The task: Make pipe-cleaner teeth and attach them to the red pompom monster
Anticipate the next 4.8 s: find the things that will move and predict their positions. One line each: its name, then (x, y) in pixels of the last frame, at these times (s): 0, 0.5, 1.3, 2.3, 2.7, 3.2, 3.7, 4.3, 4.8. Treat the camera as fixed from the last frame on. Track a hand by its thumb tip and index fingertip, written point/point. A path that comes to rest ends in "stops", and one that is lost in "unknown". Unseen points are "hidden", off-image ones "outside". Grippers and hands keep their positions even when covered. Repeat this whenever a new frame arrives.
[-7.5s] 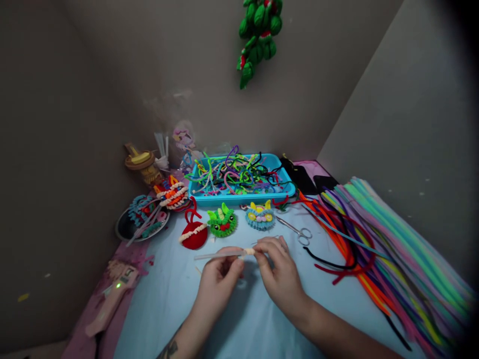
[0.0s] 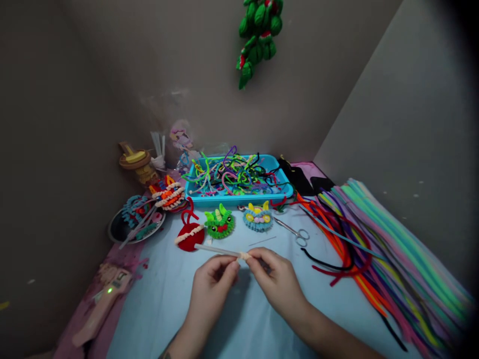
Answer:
right hand: (248, 258)/(244, 261) (248, 258)/(248, 266) (253, 261)/(252, 272) (253, 260)/(253, 268) (251, 259)/(251, 268) (249, 262)/(245, 260) (253, 256)/(250, 263) (252, 259)/(248, 266) (250, 263)/(245, 261)

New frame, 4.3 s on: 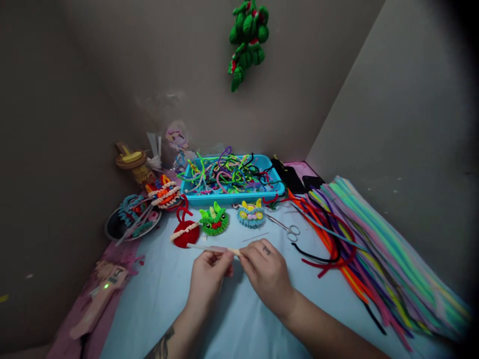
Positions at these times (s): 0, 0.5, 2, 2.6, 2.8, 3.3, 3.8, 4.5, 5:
right hand: (243, 253)/(240, 260) (242, 256)/(237, 255) (242, 254)/(238, 258) (238, 253)/(233, 256) (236, 255)/(232, 254) (235, 256)/(233, 266) (239, 251)/(234, 258) (242, 250)/(240, 259) (238, 255)/(232, 258)

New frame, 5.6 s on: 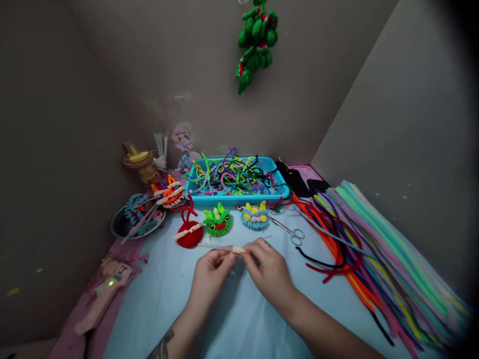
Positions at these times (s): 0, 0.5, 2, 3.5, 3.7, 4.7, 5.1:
translucent glue stick: (237, 249) (235, 253) (236, 250) (236, 251) (236, 252) (237, 254) (236, 260)
cream pipe-cleaner coil: (238, 250) (237, 254) (236, 250) (236, 251) (236, 252) (237, 254) (237, 261)
right hand: (245, 251)/(242, 257) (242, 254)/(240, 258) (245, 253)/(241, 255) (245, 253)/(243, 260) (244, 255)/(240, 260) (243, 255)/(239, 263) (238, 260)/(239, 273)

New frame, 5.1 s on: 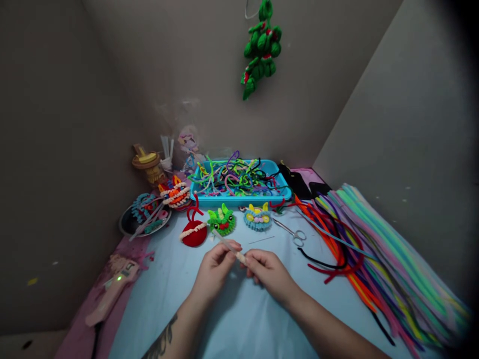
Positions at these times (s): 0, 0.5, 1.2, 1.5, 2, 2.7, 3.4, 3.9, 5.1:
translucent glue stick: (240, 257) (237, 256) (235, 256) (235, 253) (234, 254) (235, 258) (236, 258) (234, 256) (216, 245)
cream pipe-cleaner coil: (241, 258) (239, 259) (236, 258) (235, 253) (234, 253) (238, 263) (236, 257) (235, 258) (214, 244)
left hand: (236, 251)/(238, 251) (237, 250)/(241, 252) (235, 251)/(238, 250) (234, 247)/(239, 245) (239, 253)/(243, 258) (234, 253)/(240, 254) (233, 246)/(239, 247) (232, 247)/(235, 250) (223, 246)/(220, 240)
right hand: (242, 258)/(243, 270) (238, 257)/(239, 274) (236, 260)/(238, 275) (237, 257)/(236, 269) (235, 259)/(238, 274) (241, 272)/(244, 282) (241, 253)/(236, 267) (235, 264)/(240, 274) (237, 265)/(233, 272)

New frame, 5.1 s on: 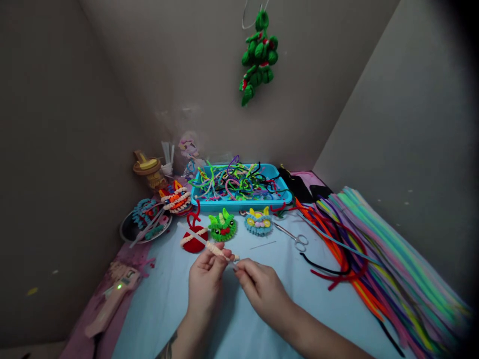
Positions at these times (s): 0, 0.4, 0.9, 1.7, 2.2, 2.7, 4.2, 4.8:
translucent glue stick: (217, 251) (210, 256) (223, 262) (207, 257) (224, 259) (212, 259) (255, 242) (257, 241)
cream pipe-cleaner coil: (216, 250) (211, 255) (215, 256) (205, 256) (218, 255) (206, 256) (192, 235) (245, 264)
left hand: (224, 253)/(221, 246) (219, 257)/(215, 250) (220, 264)/(216, 237) (217, 259)/(212, 249) (219, 260)/(218, 247) (211, 257)/(210, 250) (192, 243)/(188, 237) (239, 268)/(244, 263)
right hand: (239, 273)/(235, 279) (237, 274)/(232, 279) (241, 277)/(237, 281) (238, 279)/(236, 285) (243, 276)/(244, 287) (240, 283)/(240, 293) (275, 246)/(270, 250) (248, 265)/(246, 263)

